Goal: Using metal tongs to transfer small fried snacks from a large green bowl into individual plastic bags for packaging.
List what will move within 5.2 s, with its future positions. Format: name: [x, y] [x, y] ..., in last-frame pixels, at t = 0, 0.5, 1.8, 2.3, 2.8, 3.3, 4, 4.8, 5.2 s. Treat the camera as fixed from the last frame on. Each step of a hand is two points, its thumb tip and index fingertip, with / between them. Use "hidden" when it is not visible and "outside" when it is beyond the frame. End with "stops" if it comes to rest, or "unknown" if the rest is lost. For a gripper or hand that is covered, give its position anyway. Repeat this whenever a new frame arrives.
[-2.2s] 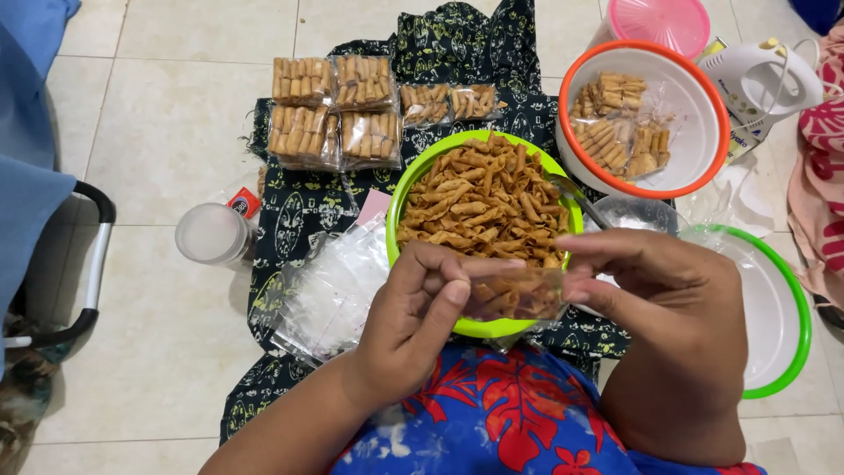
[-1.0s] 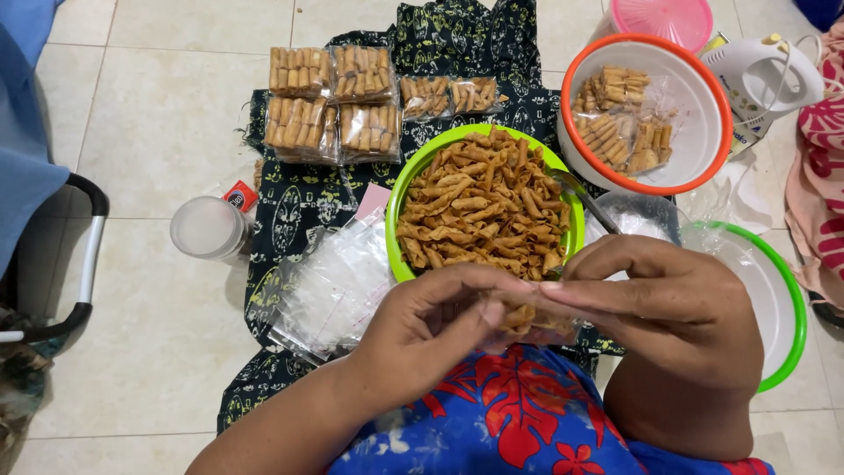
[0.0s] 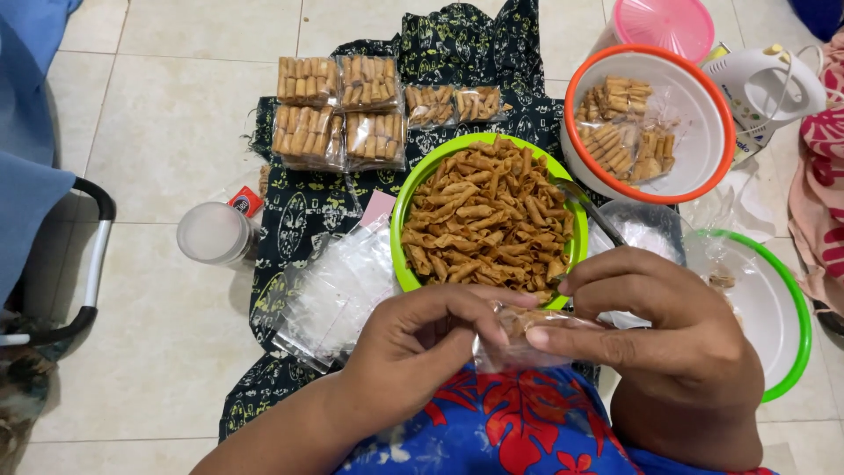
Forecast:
small clear bag filled with fried snacks: [525, 338] [514, 340] [526, 267] [512, 250] [447, 102] [448, 126] [457, 129] [438, 131] [438, 131]
metal tongs: [596, 215] [596, 215] [596, 215] [596, 215] [596, 215] [596, 215] [596, 215] [596, 215] [599, 234]
left hand: [480, 339]/[493, 339] [475, 311]/[474, 316] [507, 304]/[503, 241] [495, 275]/[485, 237] [433, 111]/[431, 79] [432, 132]/[435, 113] [470, 103]/[460, 118] [402, 198]/[394, 170] [408, 287]/[397, 210]
right hand: [561, 366]/[532, 343] [575, 353]/[528, 322] [550, 295]/[567, 193] [539, 279]/[578, 179] [587, 269]/[663, 176] [602, 274]/[684, 177] [617, 274]/[699, 177] [635, 270]/[638, 190] [608, 284]/[599, 190]

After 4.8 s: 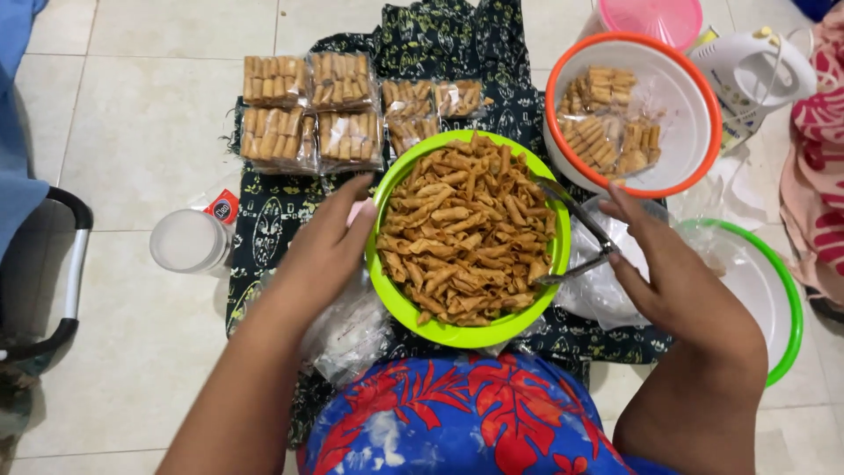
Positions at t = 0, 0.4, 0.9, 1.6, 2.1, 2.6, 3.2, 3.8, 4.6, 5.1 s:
large green bowl of fried snacks: [468, 239] [463, 240] [468, 251] [468, 261] stops
metal tongs: [580, 240] [568, 241] [563, 240] [578, 254] stops
small empty clear plastic bag: hidden hidden hidden hidden hidden hidden [322, 245] [343, 301] [534, 275] [496, 308]
left hand: [374, 208]/[367, 178] [386, 297]/[374, 218] [401, 315]/[371, 233] [343, 290]/[340, 247] [339, 290]/[318, 260] [319, 263]/[310, 230] [321, 246]/[324, 220] [298, 312]/[273, 281] [307, 258]/[297, 237] [377, 318]/[372, 254]
right hand: [616, 268]/[615, 188] [591, 283]/[577, 188] [594, 279]/[573, 189] [613, 286]/[581, 210] [670, 275]/[625, 199] [639, 283]/[647, 206] [603, 299]/[609, 221] [509, 335]/[529, 225] [592, 269]/[631, 199] [541, 315]/[555, 231]

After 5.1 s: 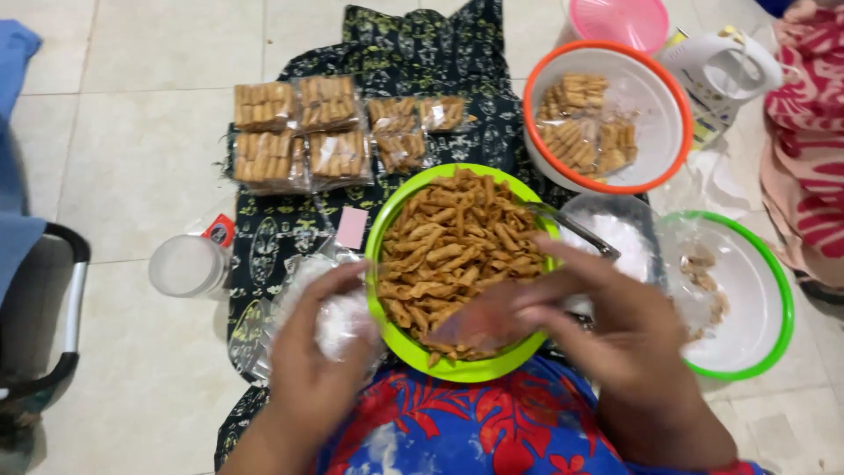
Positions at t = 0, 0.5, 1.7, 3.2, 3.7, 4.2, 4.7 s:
metal tongs: [580, 237] [580, 237] [590, 261] [602, 281] [588, 248] [473, 323] [473, 305]
small empty clear plastic bag: [485, 319] [442, 305] [462, 291] [377, 251] [363, 241] [372, 244] [427, 259]
left hand: [369, 334]/[361, 270] [441, 318]/[443, 298] [472, 315]/[472, 305] [380, 258]/[364, 242] [379, 260]/[363, 225] [376, 249]/[370, 237] [432, 281]/[437, 244]
right hand: [530, 323]/[539, 241] [622, 279]/[607, 191] [618, 277]/[595, 257] [709, 286]/[579, 229] [662, 278]/[625, 222] [541, 326]/[537, 282] [531, 313]/[529, 271]

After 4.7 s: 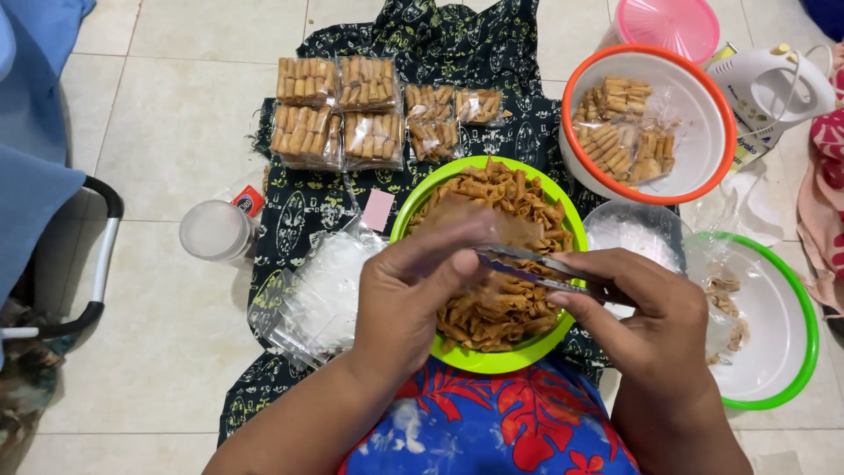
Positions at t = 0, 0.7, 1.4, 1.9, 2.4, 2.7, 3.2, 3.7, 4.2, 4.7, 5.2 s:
metal tongs: [543, 272] [560, 275] [541, 271] [516, 256] [572, 246] [555, 244] [565, 246] [574, 245] [590, 239] [593, 248] [579, 247]
small empty clear plastic bag: [468, 241] [432, 242] [491, 256] [464, 239] [394, 225] [401, 226] [404, 226] [408, 226] stops
left hand: [471, 264]/[478, 228] [429, 246]/[425, 238] [460, 269]/[491, 213] [446, 234]/[455, 202] [359, 222]/[366, 219] [368, 222]/[372, 219] [373, 222]/[378, 218] [377, 223]/[381, 219] [381, 223]/[387, 221] stops
right hand: [560, 308]/[562, 266] [566, 308]/[571, 268] [557, 306]/[560, 266] [546, 259]/[542, 233] [607, 267]/[594, 227] [583, 249]/[569, 223] [605, 259]/[594, 233] [605, 267]/[596, 228] [618, 267]/[608, 224] [613, 275]/[607, 234] [615, 272]/[604, 234]

